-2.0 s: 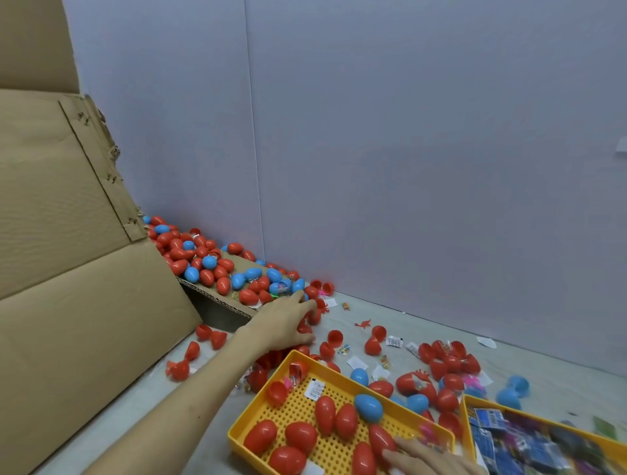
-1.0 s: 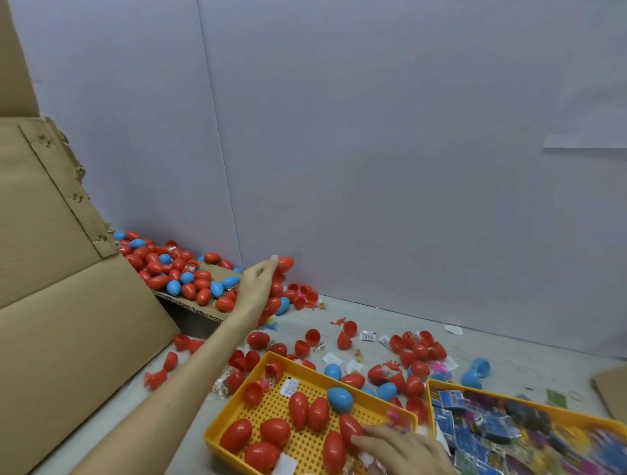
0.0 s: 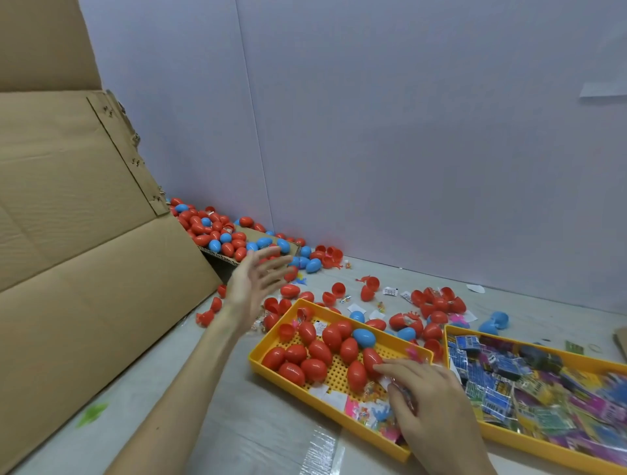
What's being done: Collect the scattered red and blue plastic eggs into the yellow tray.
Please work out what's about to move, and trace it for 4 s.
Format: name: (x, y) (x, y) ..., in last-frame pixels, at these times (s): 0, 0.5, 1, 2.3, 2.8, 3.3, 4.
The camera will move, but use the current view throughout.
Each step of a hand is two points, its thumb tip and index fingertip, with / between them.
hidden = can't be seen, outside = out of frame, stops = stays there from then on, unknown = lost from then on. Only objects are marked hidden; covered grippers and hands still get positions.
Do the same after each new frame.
small handful of red and blue eggs: hidden hidden hidden (404, 328) (378, 294) (366, 280) (319, 285)
left hand: (259, 251)/(284, 252) (303, 299)/(303, 274) (305, 293)/(316, 274) (400, 336)/(390, 331) (392, 288)/(383, 299) (362, 260)/(377, 273) (322, 261)/(328, 273)
right hand: (382, 389)/(367, 368) (383, 402)/(373, 378) (383, 407)/(370, 381) (387, 390)/(373, 390) (387, 387)/(373, 386) stops

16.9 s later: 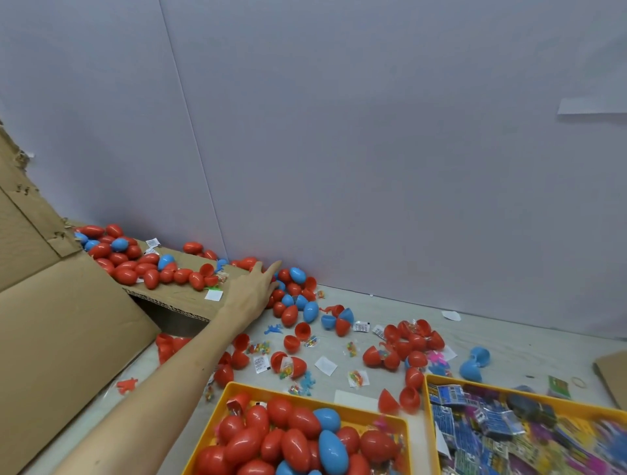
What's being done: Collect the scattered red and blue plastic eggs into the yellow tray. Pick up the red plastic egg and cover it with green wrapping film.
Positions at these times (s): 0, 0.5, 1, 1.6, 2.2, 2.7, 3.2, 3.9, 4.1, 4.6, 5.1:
handful of blue and red eggs: hidden hidden hidden hidden hidden (302, 408) (332, 435) stops

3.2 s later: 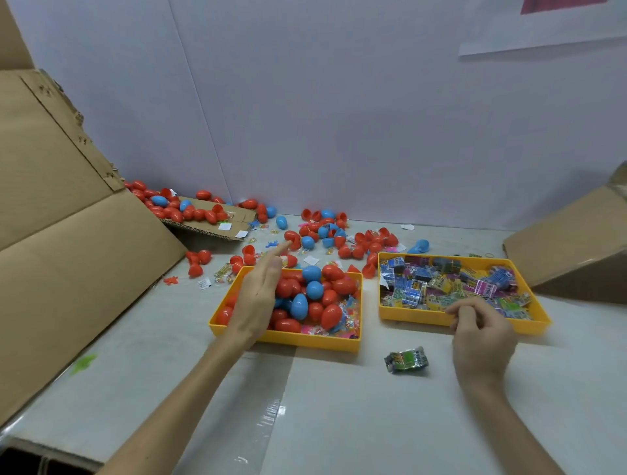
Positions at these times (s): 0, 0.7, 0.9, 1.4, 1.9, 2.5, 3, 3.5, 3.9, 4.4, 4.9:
green wrapping film: (407, 360) (404, 358) (409, 354) (404, 352) (407, 350) (421, 329) (414, 321) (394, 308) (401, 316) (402, 319) (391, 319)
left hand: (278, 255)/(294, 239) (310, 295)/(307, 279) (324, 294)/(332, 282) (419, 367)/(387, 346) (401, 362)/(388, 348) (410, 355)/(395, 338) (407, 322)/(411, 328) (390, 317)/(393, 316) (393, 314)/(401, 323) (399, 322)/(396, 325) (392, 318)/(387, 329)
right hand: (467, 311)/(446, 312) (409, 357)/(427, 360) (408, 345)/(417, 353) (408, 344)/(414, 354) (411, 342)/(419, 350) (426, 320)/(428, 324) (416, 317)/(416, 319) (399, 323)/(405, 322) (407, 320)/(403, 316) (408, 317)/(405, 313) (395, 326)/(395, 308)

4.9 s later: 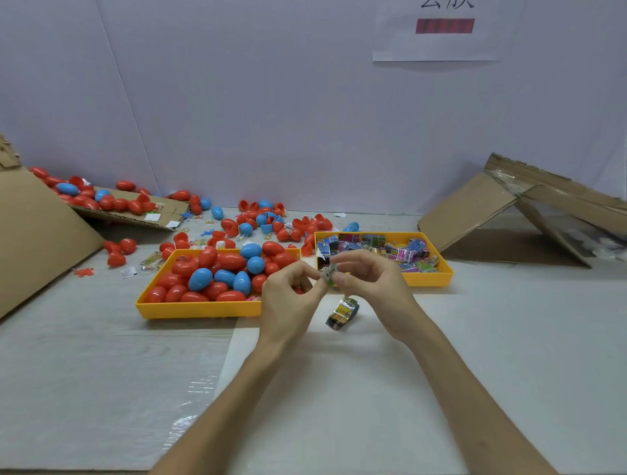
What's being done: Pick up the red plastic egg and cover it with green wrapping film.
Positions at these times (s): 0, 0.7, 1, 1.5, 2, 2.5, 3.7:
green wrapping film: (328, 274) (327, 280) (333, 273) (335, 263) (333, 265) (335, 271) (333, 264)
red plastic egg: hidden hidden (305, 292) (310, 261) (316, 267) (321, 277) (322, 273)
left hand: (329, 273)/(324, 283) (317, 273)/(314, 278) (316, 269)/(325, 264) (319, 267)/(301, 242) (326, 268)/(314, 246) (335, 277)/(329, 263) (333, 273)/(326, 262)
right hand: (331, 275)/(330, 260) (331, 274)/(326, 274) (338, 270)/(332, 275) (347, 262)/(339, 256) (344, 267)/(338, 259) (339, 270)/(340, 265) (339, 270)/(344, 246)

